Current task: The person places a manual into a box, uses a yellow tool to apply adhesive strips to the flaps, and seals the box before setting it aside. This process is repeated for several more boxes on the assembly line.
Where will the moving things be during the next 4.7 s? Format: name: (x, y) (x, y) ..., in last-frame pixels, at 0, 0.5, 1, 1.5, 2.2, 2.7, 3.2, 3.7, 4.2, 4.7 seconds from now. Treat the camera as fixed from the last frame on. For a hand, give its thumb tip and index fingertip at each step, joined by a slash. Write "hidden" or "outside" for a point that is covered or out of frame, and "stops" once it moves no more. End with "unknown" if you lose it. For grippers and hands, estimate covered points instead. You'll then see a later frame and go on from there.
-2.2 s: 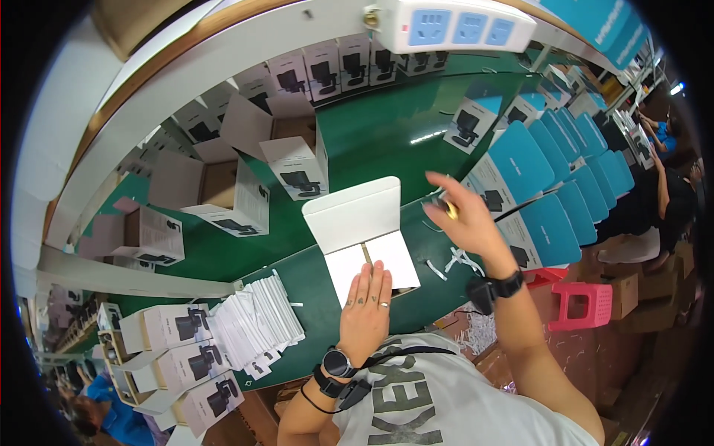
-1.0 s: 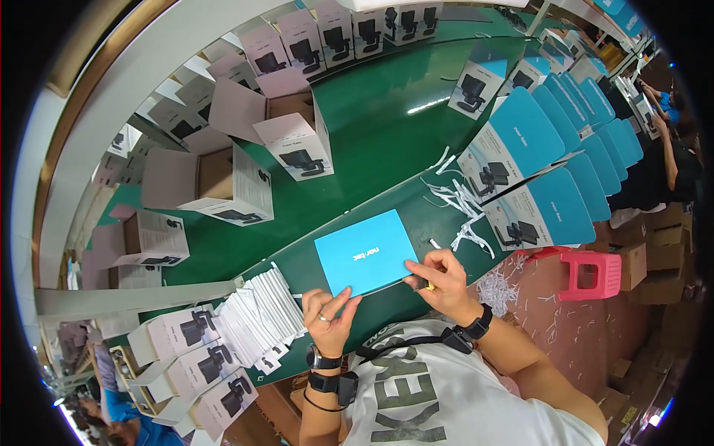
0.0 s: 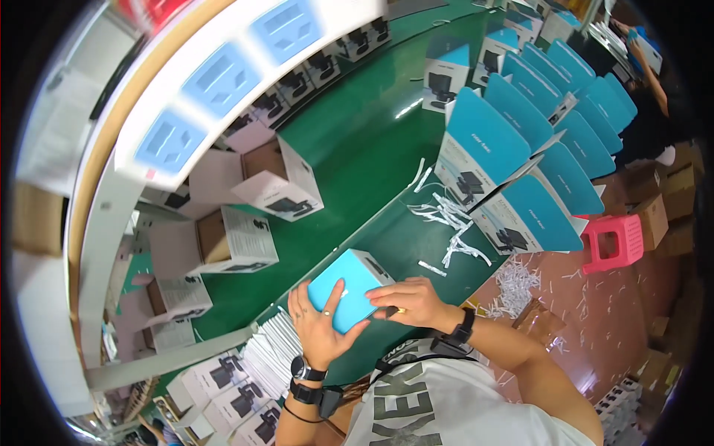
yellow hand tool: (393, 310) (469, 276) (481, 300) (413, 236) (426, 283) (433, 313) (435, 279) (407, 260) (402, 269) (406, 284)
white product box with teal lid: (350, 288) (397, 144) (410, 84) stops
white product box with teal lid: (277, 178) (277, 178) (277, 178) (345, 259) (348, 309) (327, 323) (351, 306) (353, 295) stops
white folded manual: hidden hidden hidden hidden (258, 365) (283, 372) hidden hidden hidden hidden
left hand: (365, 320)/(341, 282) (372, 172)/(349, 141) (329, 137)/(323, 113) (309, 321)/(319, 304) (273, 375)/(262, 375) (298, 371)/(240, 355) (370, 344)/(322, 316) (404, 325)/(382, 288) (404, 325)/(376, 298) (404, 325)/(377, 302)
right hand: (378, 314)/(377, 305) (457, 278)/(462, 281) (473, 299)/(467, 301) (396, 256)/(398, 223) (411, 281)/(412, 255) (429, 319)/(422, 314) (416, 281)/(412, 272) (396, 265)/(396, 257) (390, 274)/(393, 267) (398, 283)/(399, 278)

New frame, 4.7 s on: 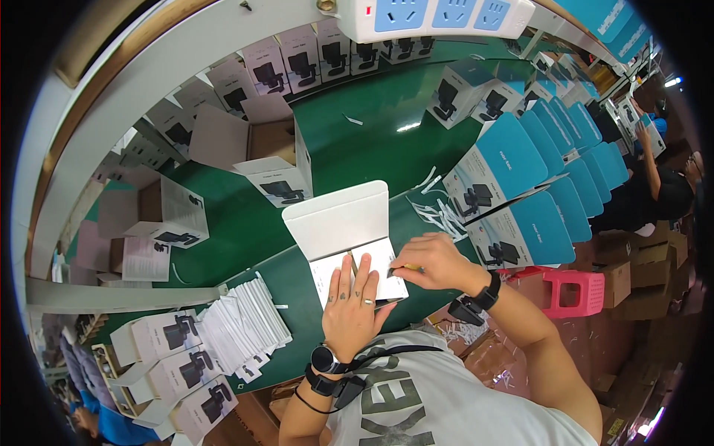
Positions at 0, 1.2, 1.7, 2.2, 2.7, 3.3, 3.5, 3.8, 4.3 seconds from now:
yellow hand tool: (406, 266) (395, 260) (324, 278) (434, 235) (402, 313) (391, 318) (387, 320) (382, 322) (381, 205)
white product box with teal lid: (354, 263) (357, 263) (356, 262) (351, 268) (339, 285) (331, 286) (333, 286) (333, 289) (273, 232)
left hand: (392, 305)/(373, 277) (378, 317)/(377, 286) (373, 325)/(374, 298) (366, 322)/(369, 289) (330, 327)/(308, 302) (333, 332)/(320, 303) (356, 325)/(343, 287) (345, 322)/(337, 280) (268, 261)/(243, 224)
right hand: (399, 263)/(401, 258) (391, 269)/(392, 256) (321, 284)/(319, 276) (414, 235)/(410, 208) (379, 315)/(378, 291) (373, 317)/(364, 303) (365, 323)/(356, 311) (369, 318)/(360, 308) (364, 208)/(360, 195)

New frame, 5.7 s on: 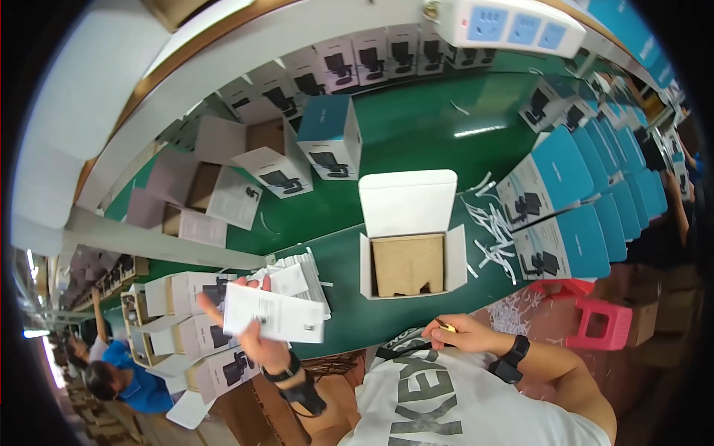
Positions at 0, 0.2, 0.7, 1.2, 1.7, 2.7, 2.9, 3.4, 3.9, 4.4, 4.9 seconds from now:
yellow hand tool: (446, 327) (452, 318) (449, 267) (467, 244) (458, 258) (463, 245) (475, 290) (454, 238) (427, 238) (379, 251) (412, 275)
white product box with teal lid: (408, 256) (408, 256) (408, 249) (411, 249) (409, 248) (412, 249) (413, 248) (411, 247) (396, 246) (392, 252) (386, 256)
white folded manual: (274, 314) (346, 295) hidden hidden hidden hidden hidden hidden hidden hidden hidden
left hand: (261, 319)/(219, 288) (352, 323)/(307, 294) (422, 305)/(406, 253) (430, 301)/(428, 260) (432, 300)/(429, 259) (433, 301)/(429, 260) (435, 299)/(428, 261) (422, 301)/(423, 276) (411, 306)/(412, 281) (407, 305)/(411, 277) (401, 302)/(408, 272)
right hand: (434, 330)/(425, 336) (439, 325)/(431, 329) (442, 268)/(446, 254) (457, 242)/(460, 239) (455, 251)/(458, 248) (443, 253)/(451, 249) (471, 295)/(475, 286) (393, 250)/(395, 242) (371, 266)/(370, 256) (381, 256)/(376, 244) (468, 236)/(466, 211)

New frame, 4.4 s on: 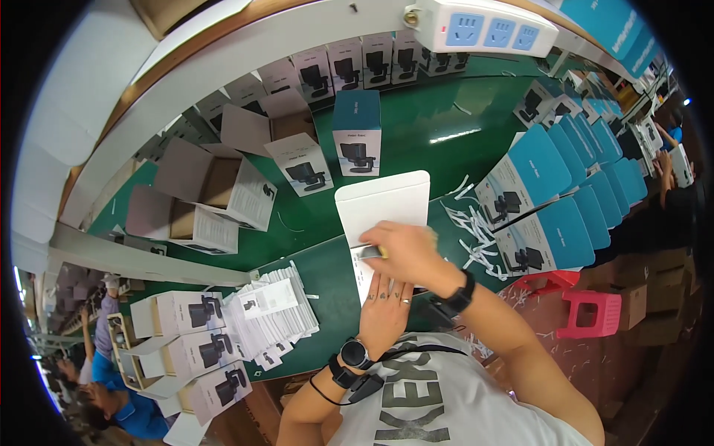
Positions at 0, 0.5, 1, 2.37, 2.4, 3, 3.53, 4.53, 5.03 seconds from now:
yellow hand tool: (376, 252) (410, 272) (445, 293) hidden hidden (488, 311) (465, 311) hidden hidden
white product box with teal lid: (388, 252) (383, 257) (380, 276) (366, 267) (368, 265) (482, 120) stops
white product box with teal lid: (298, 153) (298, 153) (298, 153) (298, 153) (298, 153) (298, 153) (307, 148) (363, 241) (354, 268)
left hand: (404, 304)/(407, 276) (399, 300)/(404, 270) (375, 312)/(355, 280) (360, 304)/(357, 256) (359, 306)/(357, 257) (462, 134)/(454, 107) (313, 152)/(309, 134) unknown
right hand: (378, 257)/(373, 246) (459, 232)/(455, 210) (422, 301)/(419, 277) (396, 301)/(391, 290) (396, 299)/(391, 289) (472, 309)/(470, 306) (457, 312)/(451, 311) (406, 258)/(416, 241) (395, 282)/(402, 262)

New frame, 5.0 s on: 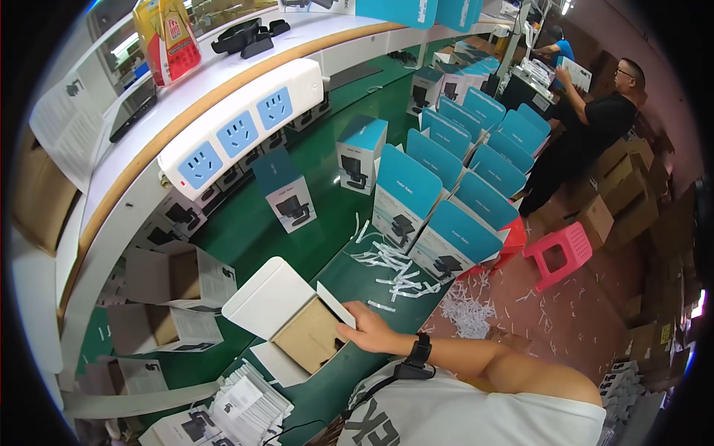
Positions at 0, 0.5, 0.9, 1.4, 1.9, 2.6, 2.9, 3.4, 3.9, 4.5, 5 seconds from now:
yellow hand tool: hidden hidden hidden hidden hidden (357, 323) (350, 299) (351, 300) (383, 279) (302, 326) (295, 355)
white product box with teal lid: (301, 329) (302, 330) (328, 322) (327, 327) (317, 334) (309, 333) (309, 334) (311, 333) (312, 332) (311, 326) (312, 333)
right hand: (339, 327)/(339, 308) (341, 327)/(341, 308) (359, 322)/(355, 310) (356, 327)/(351, 311) (351, 331)/(346, 311) (341, 333)/(339, 314) (340, 307)/(340, 298) (340, 307)/(341, 300) (366, 292)/(369, 283) (285, 346)/(283, 341) (291, 360)/(286, 352)

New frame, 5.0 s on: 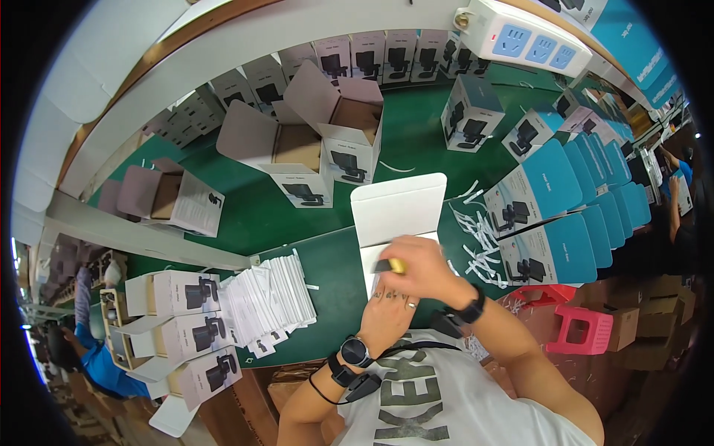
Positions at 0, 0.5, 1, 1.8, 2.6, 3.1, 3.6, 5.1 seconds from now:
yellow hand tool: (393, 265) (456, 269) (438, 298) (408, 317) (429, 301) (498, 320) (473, 301) (436, 328)
white product box with teal lid: (402, 254) (388, 269) (383, 269) (377, 270) (381, 274) (448, 118) (462, 129) (462, 129)
white product box with teal lid: (353, 136) (353, 136) (353, 136) (353, 136) (353, 136) (353, 136) (370, 140) (326, 305)
left hand: (407, 306)/(413, 284) (400, 313)/(410, 282) (370, 311)/(363, 290) (396, 306)/(399, 268) (374, 309)/(387, 262) (453, 118)/(430, 92) (344, 166)/(353, 157) (270, 356)/(192, 327)
right hand: (385, 268)/(387, 257) (432, 238)/(420, 220) (424, 299)/(421, 277) (404, 307)/(398, 296) (417, 297)/(422, 282) (491, 312)/(488, 307) (462, 300)/(458, 294) (426, 326)/(420, 321)

